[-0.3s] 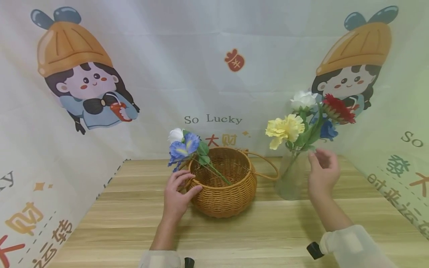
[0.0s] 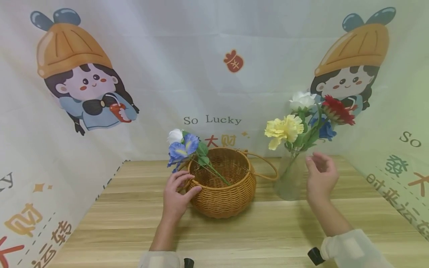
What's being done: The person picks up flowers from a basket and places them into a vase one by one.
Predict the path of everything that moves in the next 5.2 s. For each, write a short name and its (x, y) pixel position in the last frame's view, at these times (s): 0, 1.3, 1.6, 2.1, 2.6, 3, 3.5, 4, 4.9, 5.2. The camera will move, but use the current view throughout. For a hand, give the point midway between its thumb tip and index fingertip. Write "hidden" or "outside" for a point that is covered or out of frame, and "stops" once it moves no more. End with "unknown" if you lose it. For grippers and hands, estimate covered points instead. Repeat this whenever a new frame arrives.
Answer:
right hand: (297, 154) (269, 162) (259, 160) (246, 158) (233, 155) (223, 155) (215, 150) (207, 155) (207, 163) (209, 165)

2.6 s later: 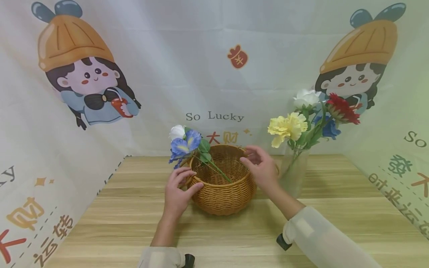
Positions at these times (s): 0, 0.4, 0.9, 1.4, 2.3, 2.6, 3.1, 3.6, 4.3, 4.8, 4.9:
large white rose: (177, 132) (177, 132) (177, 132) (177, 132) (177, 132) (177, 132) (179, 131) (180, 127) (179, 117) (183, 98) (185, 94)
right hand: (235, 152) (225, 152) (217, 147) (209, 152) (209, 160) (211, 161) (210, 166) (212, 163) (210, 156) (212, 149) (214, 148)

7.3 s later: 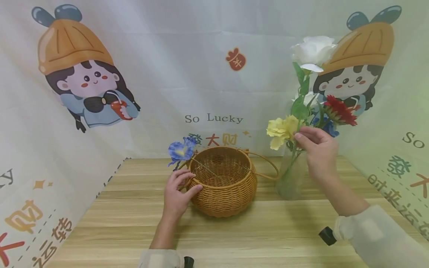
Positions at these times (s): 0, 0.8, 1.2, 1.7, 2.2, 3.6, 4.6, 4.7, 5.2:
large white rose: (314, 53) (335, 26) (353, 14) (357, 34) (358, 57) (335, 83) (329, 99) (330, 101) (316, 110)
right hand: (285, 132) (296, 111) (301, 104) (302, 114) (301, 126) (297, 141) (296, 144) (296, 146) (296, 150)

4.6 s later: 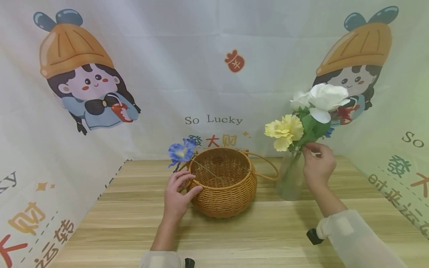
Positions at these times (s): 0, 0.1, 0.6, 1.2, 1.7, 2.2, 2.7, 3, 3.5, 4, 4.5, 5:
large white rose: (328, 100) (328, 101) (314, 111) stops
right hand: (295, 145) (295, 146) (296, 151) (291, 162) (272, 168) (257, 169) (240, 163) (231, 159) (216, 159) (207, 161) (204, 168) (203, 171)

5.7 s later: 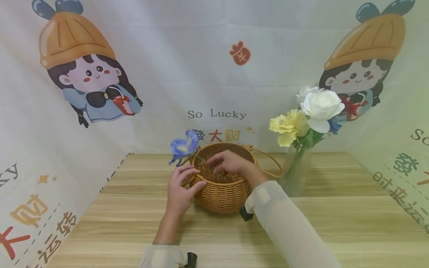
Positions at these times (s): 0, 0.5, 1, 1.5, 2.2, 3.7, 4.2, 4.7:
blue iris with yellow streaks: (184, 146) (193, 135) (199, 124) (205, 115) (242, 87) (327, 103) (369, 95) (388, 83)
right hand: (206, 166) (209, 159) (209, 153) (212, 148) (230, 130) (289, 145) (315, 136) (329, 124)

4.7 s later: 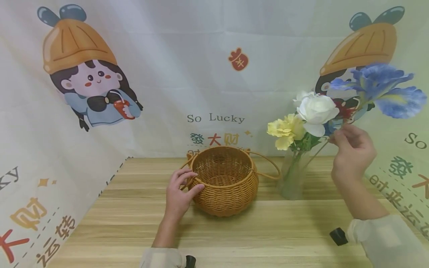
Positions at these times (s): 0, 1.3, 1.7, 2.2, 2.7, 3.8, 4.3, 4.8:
blue iris with yellow streaks: (379, 89) (398, 74) (384, 92) (365, 107) (359, 111) (350, 118) (348, 118) (347, 118)
right hand: (324, 128) (332, 112) (324, 124) (312, 135) (308, 137) (303, 141) stops

